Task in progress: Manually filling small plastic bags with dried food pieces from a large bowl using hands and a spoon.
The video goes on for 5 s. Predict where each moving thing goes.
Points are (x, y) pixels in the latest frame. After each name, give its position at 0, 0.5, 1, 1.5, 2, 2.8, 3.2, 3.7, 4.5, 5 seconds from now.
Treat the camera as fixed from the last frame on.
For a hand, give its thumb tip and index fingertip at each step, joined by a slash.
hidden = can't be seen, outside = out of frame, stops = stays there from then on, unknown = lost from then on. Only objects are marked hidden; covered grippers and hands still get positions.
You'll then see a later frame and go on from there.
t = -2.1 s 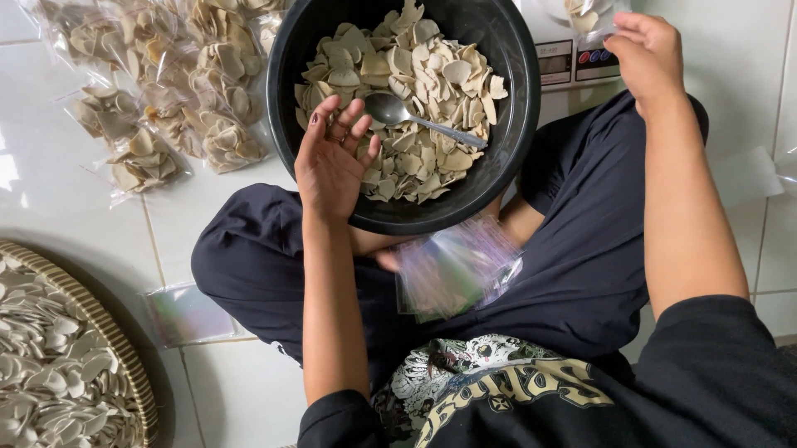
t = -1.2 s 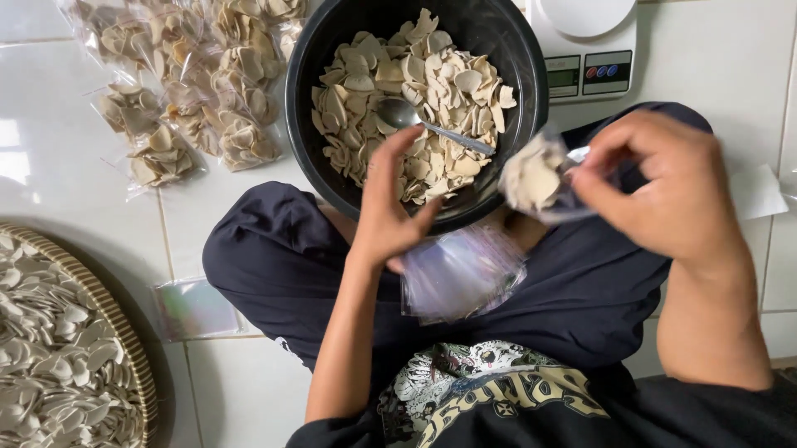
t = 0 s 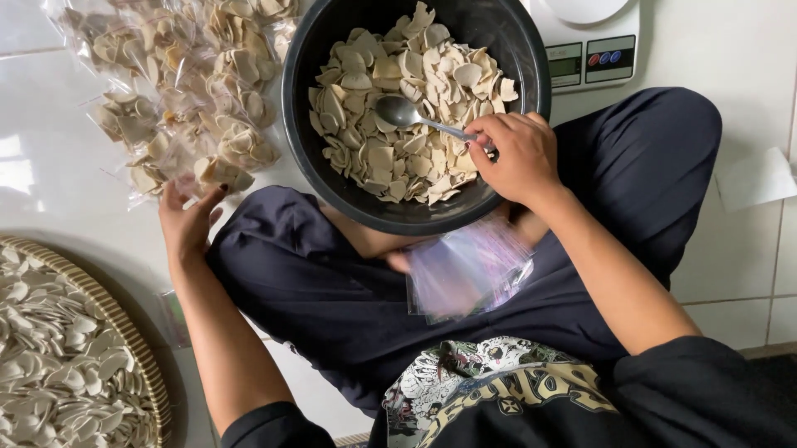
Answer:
clear bag filled with dried chips: (219, 173) (213, 165) (212, 140) (220, 140) stops
clear bag filled with dried chips: (152, 167) (152, 167) (152, 167) (152, 167) (166, 155) (162, 129) (164, 128) (168, 125) (176, 111) (154, 123)
metal spoon: (428, 122) (431, 124) (426, 121) (424, 119) (422, 116) (419, 116) stops
left hand: (225, 187)/(192, 176) (238, 176)/(179, 167) (239, 149)/(191, 146) (220, 130)/(180, 138) (166, 167)/(130, 179) (135, 156)/(145, 159) (152, 154)/(151, 149) (163, 139)/(157, 144) (186, 161)/(135, 110) (188, 170)/(123, 128)

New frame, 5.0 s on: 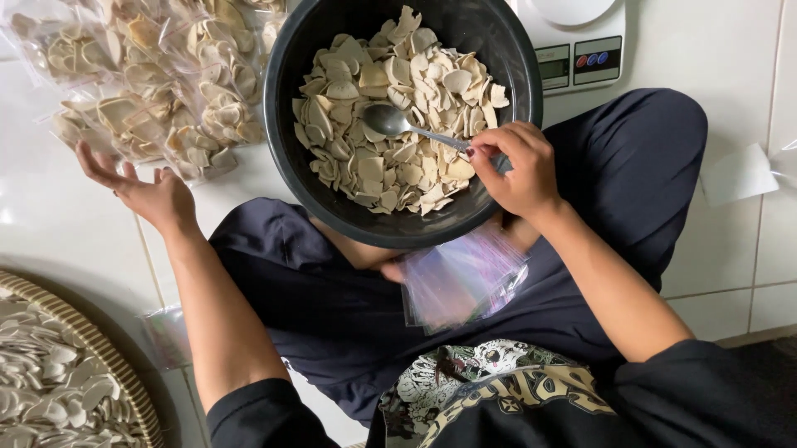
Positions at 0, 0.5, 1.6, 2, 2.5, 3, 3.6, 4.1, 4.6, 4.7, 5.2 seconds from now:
clear bag filled with dried chips: (81, 127) (75, 149) stops
metal spoon: (416, 131) (440, 165) stops
small clear zip bag: hidden hidden (465, 235) (410, 152) (423, 166) (416, 184) (412, 170) (409, 166) (423, 161) stops
left hand: (161, 183)/(82, 142) (146, 193)/(93, 184) (303, 255)/(275, 222) (407, 177)/(373, 122) (391, 170)/(371, 141) (398, 168)/(393, 164) (418, 195)/(391, 145) (419, 193)/(374, 129) (414, 202)/(372, 128) (413, 199)/(376, 129) (413, 197)/(389, 132)
right hand: (478, 147)/(477, 149) (490, 246)/(506, 240) (499, 214)/(491, 207) (455, 143)/(450, 131) (462, 132)/(477, 138) (452, 149)/(439, 149) (430, 171)/(436, 137) (429, 166)/(440, 129) (457, 157)/(453, 129) (461, 158)/(451, 134) (460, 142)/(457, 140)

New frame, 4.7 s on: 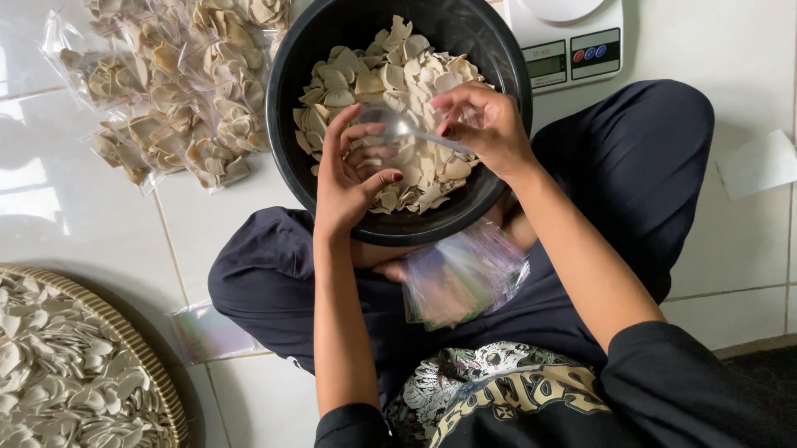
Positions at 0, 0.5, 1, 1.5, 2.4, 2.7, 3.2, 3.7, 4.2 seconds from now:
metal spoon: (420, 133) (420, 133) (420, 133) (420, 133) (420, 133) (420, 133) (420, 133) (410, 131) (451, 32)
small clear zip bag: (408, 137) (409, 144) (408, 135) (404, 139) (401, 138) (402, 143) (398, 144) (357, 118) (338, 114)
left hand: (401, 173)/(361, 107) (403, 172)/(374, 110) (391, 155)/(382, 129) (390, 157)/(379, 130) (380, 145)/(381, 140) (390, 154)/(381, 134) (390, 150)/(385, 141) (325, 142)/(329, 138) (300, 145)/(306, 136)
right hand: (443, 130)/(437, 111) (447, 119)/(443, 117) (444, 126)/(431, 117) (418, 139)/(431, 111) (430, 129)/(425, 119) (443, 132)/(418, 128) (440, 138)/(408, 133) (425, 147)/(417, 127) (476, 43)/(473, 45)

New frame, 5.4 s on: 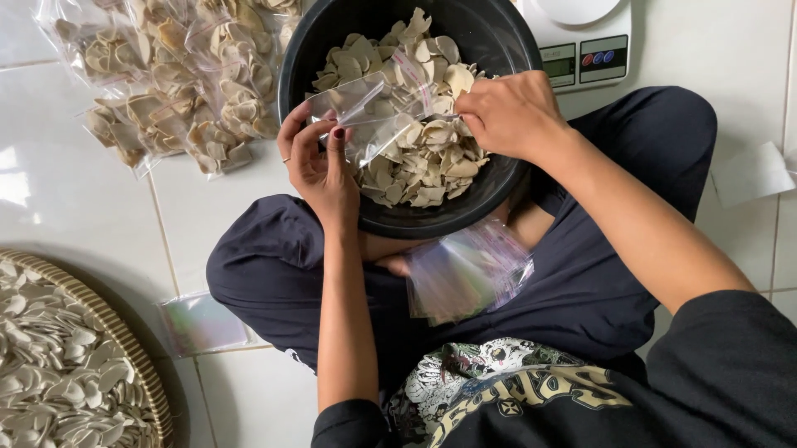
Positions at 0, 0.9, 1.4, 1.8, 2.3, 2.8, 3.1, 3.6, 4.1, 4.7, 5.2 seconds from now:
metal spoon: (446, 117) (500, 117) (470, 70) (502, 102) (479, 133) (459, 161) (463, 161) (514, 89) (479, 55) (498, 92) (447, 150)
right hand: (470, 106)/(464, 118) (527, 109)/(515, 106) (498, 64)/(492, 67) (509, 93)/(508, 90) (462, 134)/(457, 139) (462, 161)/(463, 163) (474, 155)/(475, 154) (546, 87)/(538, 79) (509, 54)/(516, 62) (510, 87)/(520, 99) (459, 149)/(465, 147)

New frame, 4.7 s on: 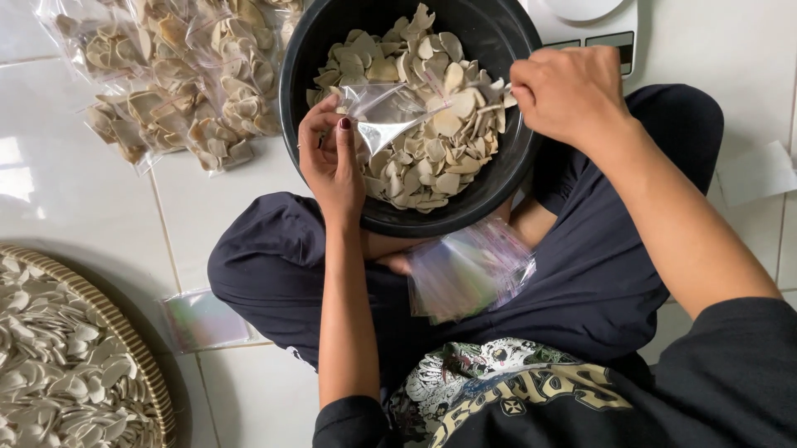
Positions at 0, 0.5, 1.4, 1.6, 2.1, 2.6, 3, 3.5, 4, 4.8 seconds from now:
metal spoon: (506, 87) (454, 146) (478, 138) (509, 121) (496, 64) (493, 37) (454, 120) hidden hidden (505, 90)
small clear zip bag: (390, 109) (392, 108) (386, 105) (382, 101) (390, 110) (347, 103) (356, 101) (316, 102) (344, 123) (355, 114)
left hand: (342, 123)/(344, 122) (344, 121)/(345, 121) (342, 120)/(346, 116) (339, 119)/(341, 116) (345, 120)/(347, 115) (316, 122)/(319, 120) (316, 124)/(321, 123) (284, 131)/(289, 123) (301, 142)/(287, 113) (322, 138)/(310, 114)
right hand: (518, 82)/(528, 94) (465, 145)/(472, 143) (485, 136)/(483, 135) (530, 119)/(526, 116) (523, 58)/(524, 57) (518, 39)/(524, 42) (467, 114)/(468, 120) (433, 158)/(442, 159) (427, 165)/(434, 160) (538, 92)/(538, 89)

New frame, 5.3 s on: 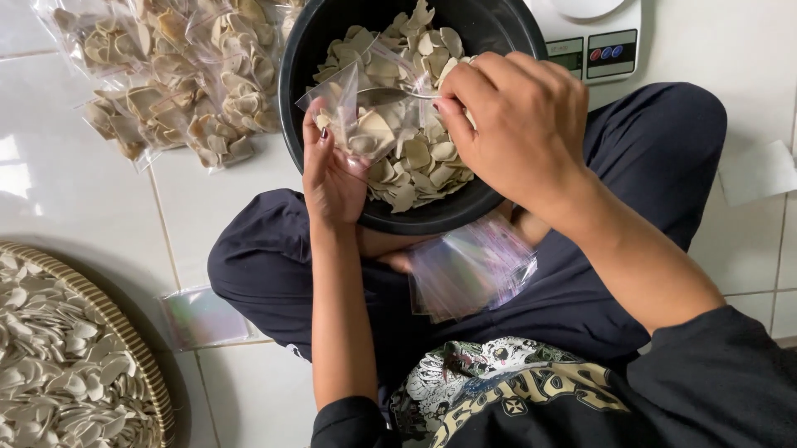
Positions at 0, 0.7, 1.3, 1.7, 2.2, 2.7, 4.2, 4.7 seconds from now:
metal spoon: (420, 95) (479, 112) (475, 129) (472, 141) (469, 156) (509, 68) (433, 146) hidden
small clear zip bag: (364, 109) (346, 111) (346, 101) (344, 99) (348, 102) (356, 103) (351, 102) (348, 100)
left hand: (333, 135)/(322, 100) (320, 138)/(314, 101) (310, 134)/(321, 105) (319, 135)/(322, 109) (327, 138)/(326, 117) (328, 138)/(326, 109) (317, 130)/(327, 105) (310, 132)/(328, 109)
right hand: (438, 88)/(445, 97) (494, 109)/(503, 111) (456, 159)/(466, 160) (440, 170)/(453, 171) (456, 163)/(466, 158) (540, 67)/(547, 66) (443, 149)/(452, 150) (441, 158)/(447, 161)

